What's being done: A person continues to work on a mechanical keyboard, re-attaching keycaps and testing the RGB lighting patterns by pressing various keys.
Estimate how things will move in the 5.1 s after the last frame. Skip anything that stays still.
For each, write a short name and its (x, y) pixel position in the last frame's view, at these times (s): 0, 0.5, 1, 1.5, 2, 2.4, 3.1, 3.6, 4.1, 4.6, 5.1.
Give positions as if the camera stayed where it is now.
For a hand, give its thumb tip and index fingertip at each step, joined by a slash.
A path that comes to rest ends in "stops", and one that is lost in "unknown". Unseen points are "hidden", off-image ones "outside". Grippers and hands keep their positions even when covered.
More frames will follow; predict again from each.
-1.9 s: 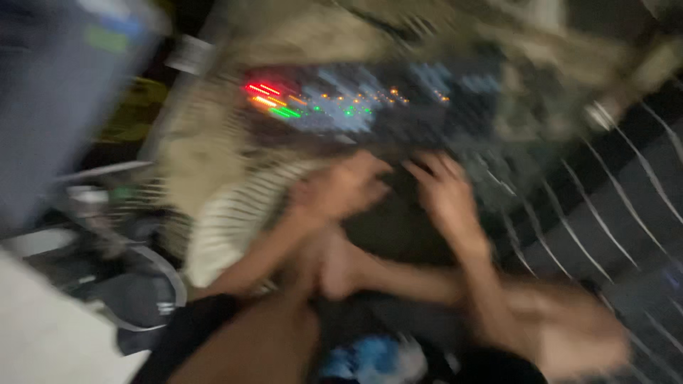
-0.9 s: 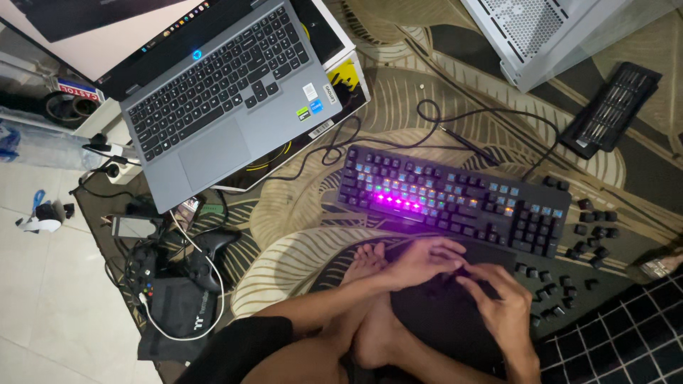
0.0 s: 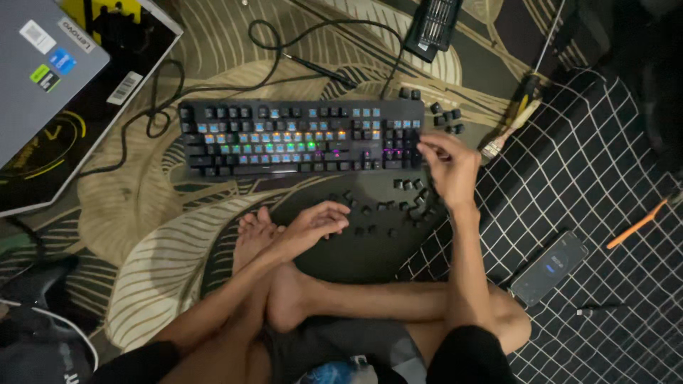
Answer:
black keycap: (419, 142) (411, 122) (410, 123) hidden hidden hidden hidden hidden hidden hidden hidden
black keycap: hidden hidden hidden hidden hidden hidden hidden hidden hidden (465, 178) (454, 168)
right hand: (415, 145)/(417, 140) (414, 126)/(410, 121) (427, 134)/(411, 126) (433, 150)/(414, 126) (420, 161)/(413, 126) (422, 169)/(414, 130) (423, 168)/(414, 126) (474, 181)/(466, 149) (513, 177)/(506, 158) (497, 173)/(491, 158) (455, 182)/(448, 172)

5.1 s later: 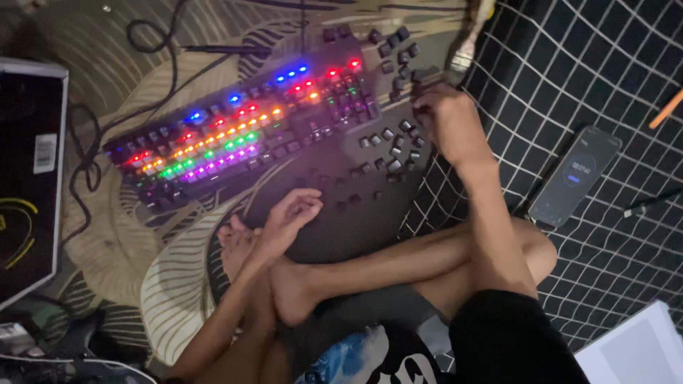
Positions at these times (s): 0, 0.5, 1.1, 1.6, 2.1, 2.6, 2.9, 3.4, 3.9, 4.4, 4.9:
black keycap: (417, 103) (349, 69) (348, 67) (354, 65) hidden hidden hidden hidden hidden hidden hidden
left hand: (316, 207)/(319, 197) (320, 210)/(324, 199) (321, 211)/(324, 199) (320, 210)/(324, 200) (321, 211)/(324, 199) (323, 214)/(325, 198) (324, 212)/(326, 197) (325, 214)/(327, 198) (329, 212)/(332, 198) (342, 110)/(343, 80) (342, 98)/(346, 72)
right hand: (426, 118)/(413, 110) (355, 76)/(350, 63) (372, 68)/(350, 63) (367, 80)/(355, 69) (340, 99)/(362, 56) (348, 99)/(351, 70) (331, 108)/(343, 70) (321, 115)/(344, 72) (320, 114)/(347, 71) (333, 114)/(342, 76) (361, 108)/(365, 66)

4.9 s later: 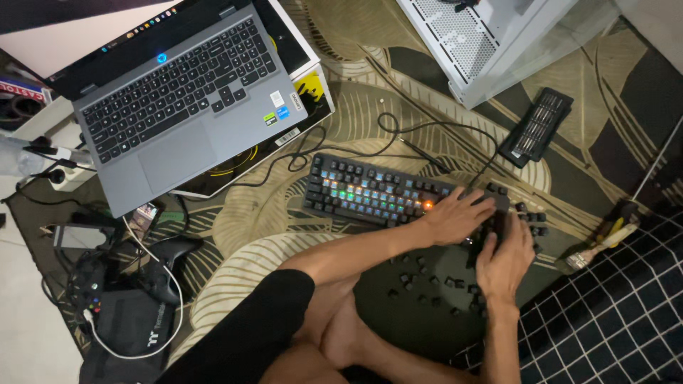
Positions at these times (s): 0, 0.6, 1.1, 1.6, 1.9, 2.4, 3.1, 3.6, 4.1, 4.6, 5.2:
black keycap: hidden hidden hidden (419, 260) (453, 281) (448, 264) (417, 255) (424, 257) stops
left hand: (475, 224)/(490, 210) (479, 231)/(497, 212) (418, 275)/(431, 266) (414, 262)/(421, 255) (443, 282)/(449, 276) (439, 271)/(446, 260) (411, 258)/(419, 250) (392, 262)/(403, 249) (389, 265)/(395, 258) stops
right hand: (491, 238)/(514, 214) (496, 244)/(515, 221) (503, 290)/(501, 277) (541, 295)/(545, 282) (512, 293)/(516, 278) (477, 294)/(484, 278) (519, 296)/(522, 282) (546, 300)/(545, 288) (545, 296)/(543, 285) (551, 299)/(551, 286) (535, 291)/(534, 280)

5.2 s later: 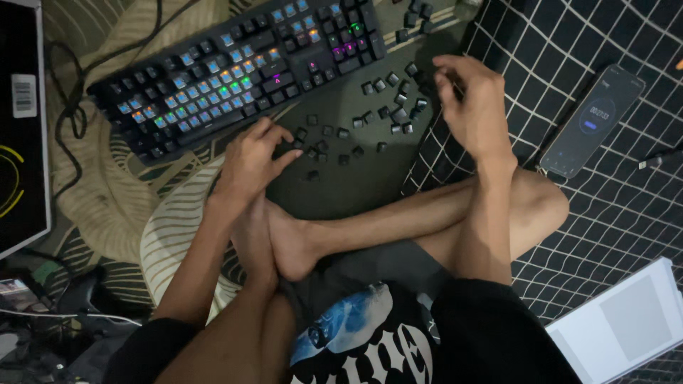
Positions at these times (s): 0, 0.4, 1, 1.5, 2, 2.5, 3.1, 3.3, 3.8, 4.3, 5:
black keycap: hidden hidden hidden outside outside (343, 28) (340, 33) (349, 37) (353, 49) (360, 94) (339, 17)
left hand: (296, 154)/(287, 141) (302, 150)/(289, 134) outside outside outside (333, 40)/(347, 24) (333, 53)/(340, 20) (348, 62)/(341, 5) (362, 66)/(347, 13) (369, 110)/(356, 63) (311, 85)/(314, 72)
right hand: (440, 75)/(434, 61) (428, 81)/(424, 66) (423, 87)/(415, 73) (417, 91)/(411, 74) (417, 87)/(414, 74) (413, 89)/(409, 73) (410, 90)/(403, 73) (411, 92)/(407, 75) (407, 91)/(402, 76) (370, 112)/(361, 100) (342, 22)/(335, 14)

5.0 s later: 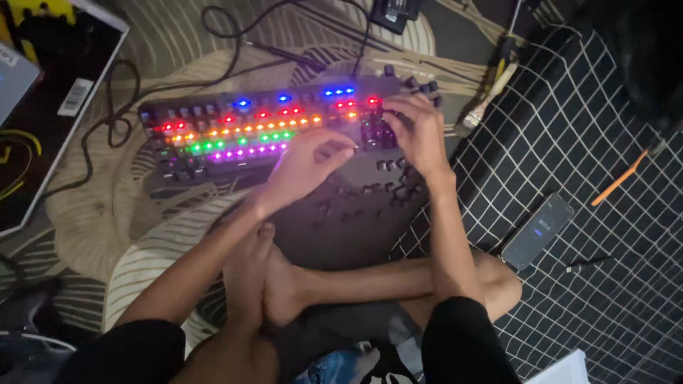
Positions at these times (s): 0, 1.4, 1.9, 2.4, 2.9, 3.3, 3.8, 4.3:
left hand: (350, 152)/(353, 143) (373, 123)/(371, 85) (384, 135)/(381, 98) (381, 137)/(379, 96) (372, 144)/(378, 102) (376, 150)/(381, 105) stops
right hand: (382, 114)/(380, 107) (417, 138)/(416, 104) (463, 181)/(478, 162) (457, 174)/(474, 154) (455, 181)/(470, 162) (454, 178)/(468, 159) (471, 180)/(464, 164) (458, 176)/(433, 195)

